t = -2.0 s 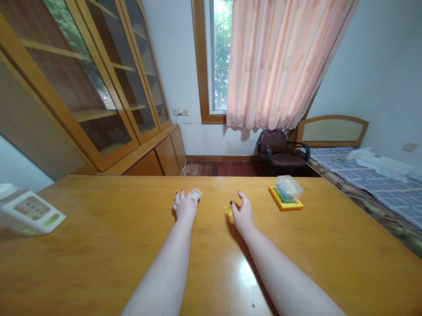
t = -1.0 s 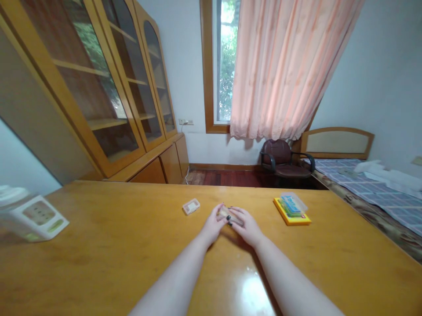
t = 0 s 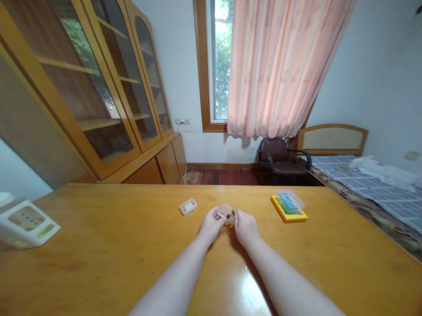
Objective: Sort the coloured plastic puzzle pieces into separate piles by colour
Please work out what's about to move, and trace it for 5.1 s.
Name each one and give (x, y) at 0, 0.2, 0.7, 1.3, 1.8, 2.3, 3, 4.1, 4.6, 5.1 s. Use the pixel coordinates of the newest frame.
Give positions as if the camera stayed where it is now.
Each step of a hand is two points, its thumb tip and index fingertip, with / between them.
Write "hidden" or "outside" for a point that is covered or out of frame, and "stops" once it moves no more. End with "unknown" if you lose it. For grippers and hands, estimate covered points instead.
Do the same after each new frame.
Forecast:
clear plastic hinged box: (226, 213) (227, 213) (225, 211) (226, 211) (227, 214) (224, 211) (210, 204) (190, 205) stops
clear plastic hinged box: (291, 200) (291, 200) (291, 200) (291, 200) (291, 200) (291, 200) (291, 200) (284, 195) (227, 210) (226, 214)
blue puzzle pieces: (288, 202) (288, 202) (288, 202) (288, 202) (288, 202) (288, 202) (288, 202) (283, 196) (227, 215) (228, 222)
left hand: (229, 216)/(224, 209) (228, 216)/(219, 203) (226, 218)/(220, 202) (227, 221)/(222, 200) (226, 217)/(223, 203) (223, 216)/(218, 205) (217, 217)/(215, 205) (210, 210)/(207, 201) (225, 215)/(225, 205) (225, 214)/(220, 205)
right hand: (235, 213)/(232, 217) (237, 211)/(232, 212) (239, 211)/(235, 209) (237, 213)/(233, 210) (227, 222)/(226, 210) (230, 217)/(228, 205) (234, 213)/(233, 205) (277, 200)/(287, 193) (228, 223)/(230, 205) (232, 221)/(224, 210)

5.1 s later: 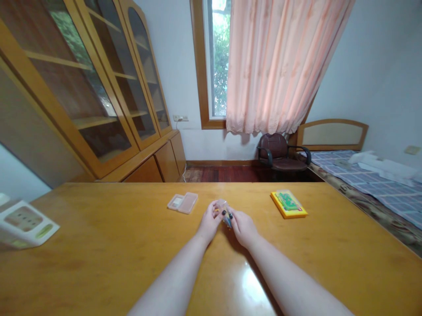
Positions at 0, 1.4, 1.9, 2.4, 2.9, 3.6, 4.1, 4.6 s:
clear plastic hinged box: (226, 212) (226, 210) (227, 207) (226, 208) (229, 209) (229, 202) stops
blue puzzle pieces: (228, 219) (229, 221) (222, 212) (222, 214) (225, 216) stops
left hand: (224, 212)/(219, 202) (228, 215)/(221, 205) (226, 216)/(219, 200) (226, 217)/(221, 200) (229, 222)/(222, 197) (225, 216)/(219, 199) stops
right hand: (231, 218)/(224, 208) (236, 212)/(232, 211) (238, 210)/(232, 206) (238, 210)/(233, 207) (237, 207)/(234, 208) (240, 204)/(234, 205) (233, 209)/(231, 205) (233, 210)/(231, 205)

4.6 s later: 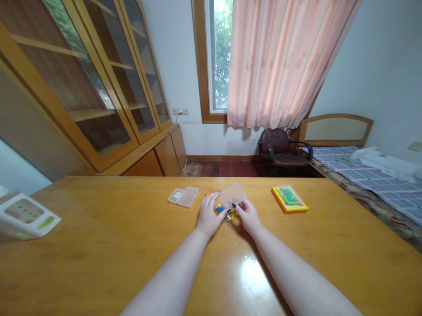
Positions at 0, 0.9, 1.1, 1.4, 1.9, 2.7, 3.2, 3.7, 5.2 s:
clear plastic hinged box: (231, 196) (214, 197) (208, 198) (208, 197) (202, 194) (198, 195) stops
clear plastic hinged box: (289, 196) (289, 196) (289, 196) (289, 196) (289, 196) (283, 193) (229, 203) (226, 207) (226, 200)
green puzzle pieces: (289, 196) (289, 196) (289, 196) (289, 196) (289, 196) (278, 192) (229, 203) (228, 210) (226, 210)
left hand: (225, 209)/(221, 194) (216, 204)/(214, 194) (211, 204)/(206, 194) (214, 205)/(208, 194) (209, 203)/(204, 193) (213, 204)/(209, 191) (226, 206)/(223, 193) (228, 206)/(223, 199) (225, 209)/(220, 193)
right hand: (234, 204)/(232, 199) (233, 208)/(230, 200) (237, 205)/(233, 199) (236, 208)/(231, 202) (255, 197)/(256, 189) (277, 195)/(280, 189) (232, 209)/(230, 197) (233, 210)/(227, 203) (238, 204)/(234, 201)

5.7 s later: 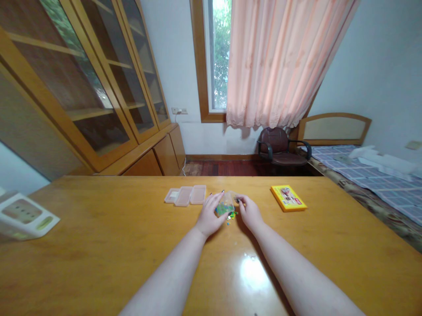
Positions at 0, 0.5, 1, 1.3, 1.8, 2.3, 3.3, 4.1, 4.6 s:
clear plastic hinged box: (226, 202) (226, 200) (225, 203) (224, 202) (210, 195) stops
yellow box with picture label: (288, 197) (288, 197) (288, 197) (288, 197) (288, 197) (288, 197) (235, 196) (231, 195) (227, 188)
left hand: (227, 213)/(225, 193) (226, 211)/(221, 191) (225, 207)/(218, 190) (224, 208)/(223, 195) (211, 202)/(211, 192) (208, 202)/(209, 192) (226, 206)/(224, 193) (229, 206)/(226, 198) (222, 202)/(219, 195)
right hand: (240, 202)/(235, 198) (238, 203)/(233, 199) (231, 211)/(228, 199) (232, 210)/(227, 199) (238, 202)/(237, 193) (246, 198)/(244, 190) (234, 206)/(239, 190) (230, 207)/(236, 189) (242, 198)/(239, 192)

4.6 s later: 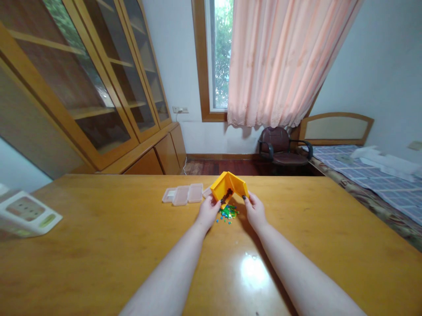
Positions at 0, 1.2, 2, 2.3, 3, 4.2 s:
yellow box with picture label: (229, 187) (227, 188) (230, 188) (231, 189) (232, 188) (247, 187)
brown puzzle pieces: (227, 195) (224, 193) (225, 203) stops
left hand: (223, 201)/(220, 194) (220, 201)/(219, 192) (218, 201)/(218, 190) (216, 203)/(218, 189) (214, 201)/(214, 188) (228, 216)/(229, 199)
right hand: (243, 197)/(240, 191) (244, 202)/(239, 190) (244, 203)/(239, 192) (243, 204)/(238, 193) (243, 201)/(239, 197) (254, 196)/(250, 190)

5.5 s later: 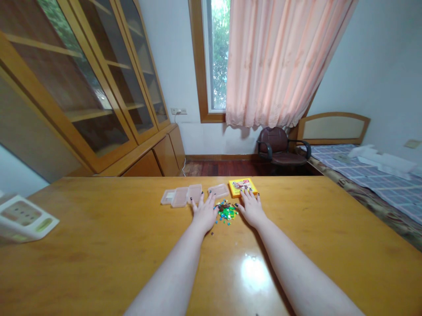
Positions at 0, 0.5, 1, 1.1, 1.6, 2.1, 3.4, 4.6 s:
clear plastic hinged box: (179, 197) (179, 197) (179, 197) (179, 197) (179, 197) (179, 197) (189, 193) (188, 194)
clear plastic hinged box: (194, 193) (201, 192) (202, 191) (203, 191) (205, 191) (210, 191) stops
clear plastic hinged box: (218, 191) (222, 194) (222, 194) (222, 194) (227, 193) (231, 191) stops
yellow box with picture label: (243, 187) (243, 187) (247, 186) (247, 187) (249, 188) (254, 187) stops
left hand: (218, 208)/(218, 196) (209, 203)/(205, 193) (207, 204)/(204, 193) (208, 205)/(204, 193) (212, 204)/(206, 193) (214, 206)/(208, 193) (200, 204)/(194, 192) (203, 204)/(193, 194)
right hand: (238, 204)/(241, 191) (235, 210)/(232, 196) (237, 203)/(239, 193) (236, 205)/(237, 194) (232, 208)/(230, 196) (234, 206)/(233, 194) (237, 204)/(238, 193) (241, 200)/(248, 192)

